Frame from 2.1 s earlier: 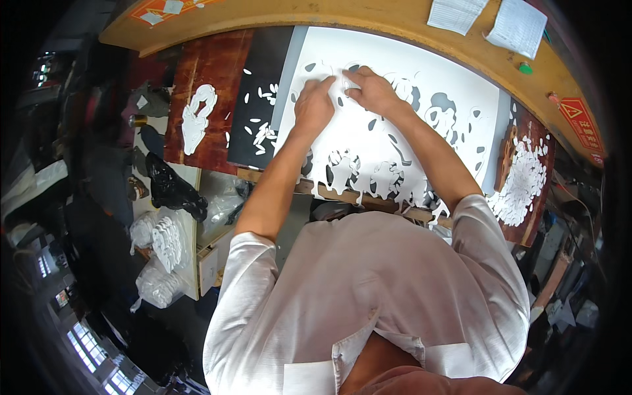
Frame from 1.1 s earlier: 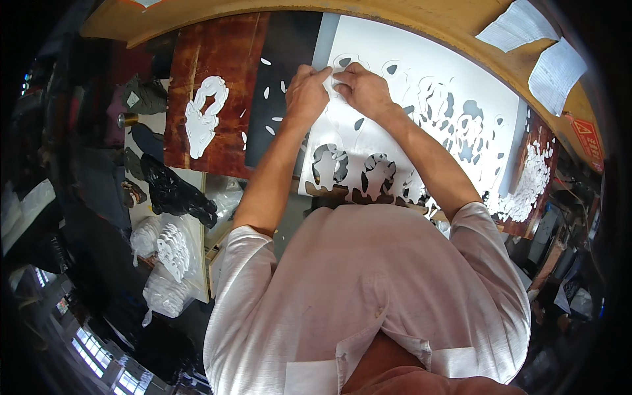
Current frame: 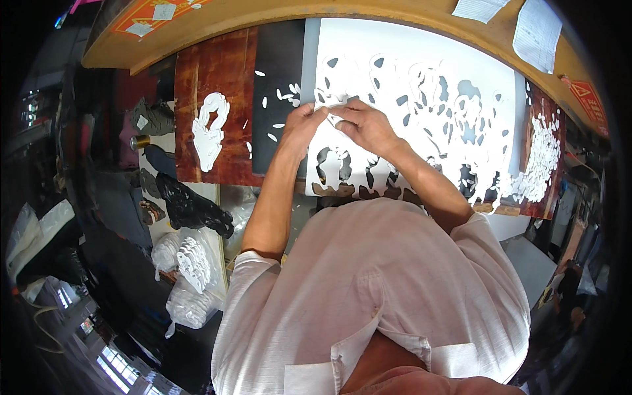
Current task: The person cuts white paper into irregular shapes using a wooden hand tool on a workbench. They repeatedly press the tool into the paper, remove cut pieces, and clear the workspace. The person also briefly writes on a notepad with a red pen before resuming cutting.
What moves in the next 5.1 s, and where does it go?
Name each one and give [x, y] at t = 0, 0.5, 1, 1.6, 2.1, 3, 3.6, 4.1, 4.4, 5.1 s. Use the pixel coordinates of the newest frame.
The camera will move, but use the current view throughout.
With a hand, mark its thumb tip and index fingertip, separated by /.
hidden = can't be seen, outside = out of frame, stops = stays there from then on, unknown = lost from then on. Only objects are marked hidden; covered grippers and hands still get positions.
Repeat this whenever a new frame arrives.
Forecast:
left hand: [327, 108]/[331, 111] [332, 112]/[324, 106] [370, 152]/[378, 151] [393, 132]/[399, 141] [383, 131]/[389, 138] [375, 123]/[376, 127] [374, 123]/[380, 129] [362, 110]/[340, 94] [367, 107]/[335, 90] [367, 106]/[332, 89]
right hand: [341, 123]/[334, 112] [407, 176]/[397, 172] [397, 124]/[387, 108] [395, 123]/[379, 112] [389, 123]/[386, 120] [383, 129]/[383, 126] [385, 126]/[381, 124] [379, 126]/[377, 125] [382, 131]/[377, 128] [401, 209]/[397, 210]

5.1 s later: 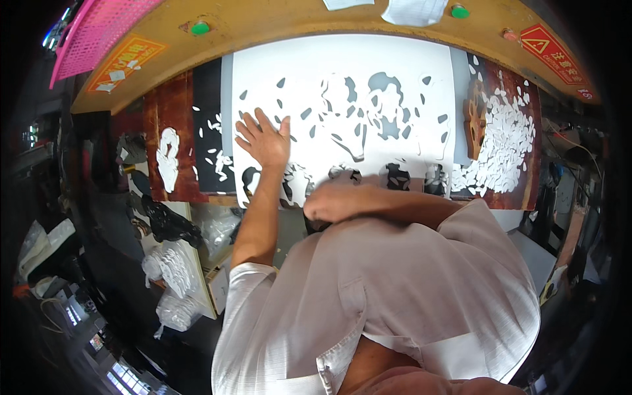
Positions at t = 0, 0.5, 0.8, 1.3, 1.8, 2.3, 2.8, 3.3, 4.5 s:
left hand: [287, 120]/[255, 111] [346, 139]/[347, 130] [388, 154]/[387, 146] [422, 139]/[422, 125] [423, 145]/[414, 135] [423, 144]/[415, 135] [423, 136]/[422, 133] [432, 140]/[433, 137] [437, 129]/[433, 129]
right hand: [317, 215]/[314, 216] [426, 155]/[424, 148] [421, 160]/[425, 150] [438, 149]/[439, 139] [436, 149]/[437, 140] [437, 145]/[437, 141] [430, 33]/[420, 27] [407, 55]/[402, 53] [446, 121]/[443, 116]

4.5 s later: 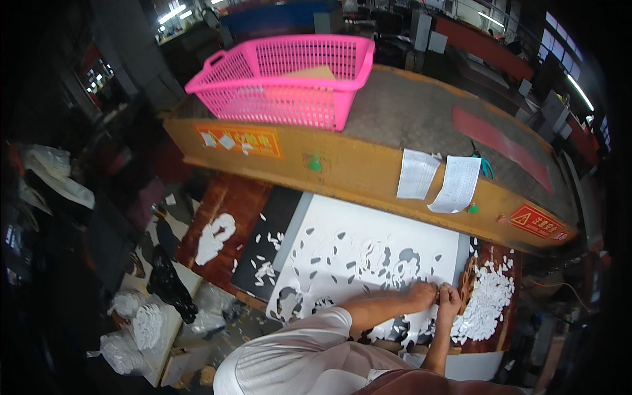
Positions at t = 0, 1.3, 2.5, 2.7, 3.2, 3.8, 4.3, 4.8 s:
wooden drawer: hidden hidden [165, 370] [165, 372] [174, 376] stops
left hand: [435, 294]/[431, 295] [339, 342]/[333, 353] [183, 358]/[177, 355] [185, 358]/[180, 356] [190, 362]/[192, 362] [191, 367]/[195, 369] [190, 364]/[185, 360] [184, 362]/[175, 359]
right hand: [444, 287]/[443, 284] [430, 295]/[430, 289] [246, 347]/[248, 345] [237, 346]/[237, 343] [236, 354]/[235, 352] [236, 350]/[237, 347] [245, 358]/[248, 356] [257, 361]/[259, 359]

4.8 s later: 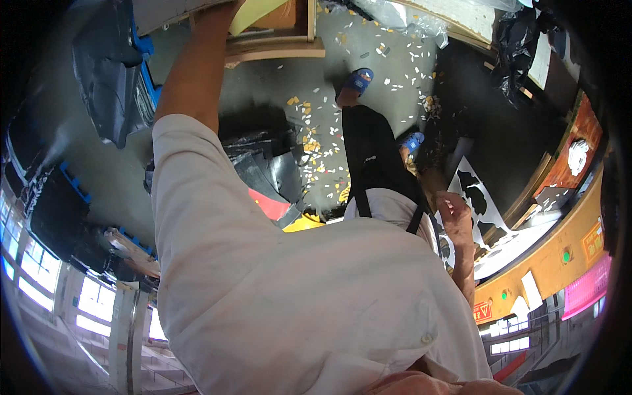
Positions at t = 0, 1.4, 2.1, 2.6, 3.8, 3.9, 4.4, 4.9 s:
red pen: hidden hidden [494, 282] [487, 319] [503, 308] [503, 308] [500, 314] [500, 306]
printed notepad sheet: [519, 308] [519, 308] [519, 308] [519, 308] [522, 289] stops
wooden drawer: [269, 47] [303, 44] [488, 342] hidden hidden hidden hidden hidden
left hand: outside [281, 39]/[280, 24] [502, 283]/[501, 277] [525, 317]/[526, 313] [517, 300]/[519, 288] stops
right hand: [440, 200]/[439, 193] [434, 205]/[433, 194] [496, 284]/[502, 274] [492, 319]/[495, 315] [512, 305]/[512, 305] [512, 305]/[512, 305] [504, 313]/[505, 308] [503, 304]/[498, 302]

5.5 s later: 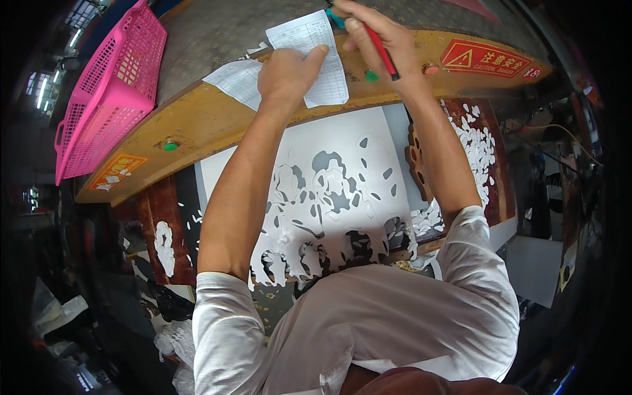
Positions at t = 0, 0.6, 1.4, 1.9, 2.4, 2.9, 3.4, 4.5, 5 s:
red pen: [373, 39] [359, 30] [378, 70] [372, 61] [371, 57] [370, 56] [387, 84] [267, 255] hidden
printed notepad sheet: [311, 55] [310, 60] [310, 55] [305, 45] [306, 42] [307, 41] [306, 42] [300, 46] [300, 46]
left hand: [325, 51]/[308, 77] [329, 53]/[317, 76] [327, 51]/[317, 73] [325, 42]/[314, 63] [323, 37]/[315, 63] [324, 38]/[315, 63] [323, 39]/[311, 61] [266, 255]/[273, 245] [245, 338]/[247, 337]
right hand: [351, 23]/[338, 3] [341, 17]/[332, 9] [345, 60]/[348, 49] [338, 50]/[342, 39] [337, 46]/[342, 35] [337, 46]/[341, 34] [353, 70]/[357, 63] [295, 269]/[297, 264] [261, 304]/[263, 299]

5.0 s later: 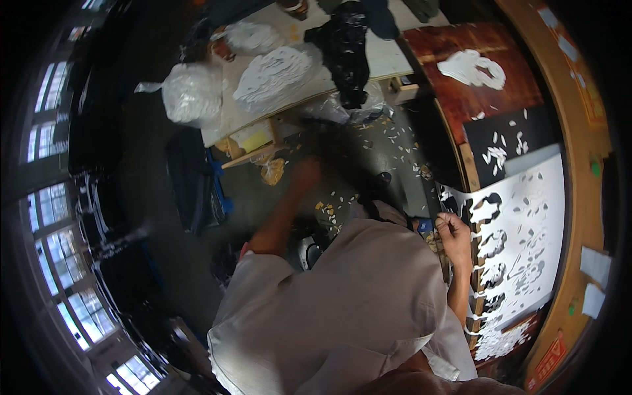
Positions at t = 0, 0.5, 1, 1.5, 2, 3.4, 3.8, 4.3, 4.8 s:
white irregular cutout piece: hidden hidden hidden hidden hidden [519, 180] [519, 180] [522, 173] [574, 169]
left hand: [325, 161]/[320, 160] [260, 141]/[247, 138] [455, 169]/[453, 168] [483, 138]/[478, 133] [484, 141]/[479, 134] [497, 172]/[489, 173] [509, 173]/[505, 178] [513, 196]/[516, 186] [507, 216]/[509, 214]
right hand: [441, 220]/[441, 217] [438, 217]/[436, 215] [463, 259]/[463, 255] [496, 296]/[497, 293] [496, 293]/[498, 291] [512, 253]/[516, 246] [495, 211]/[511, 194] [542, 188]/[542, 181] [604, 180]/[605, 174]

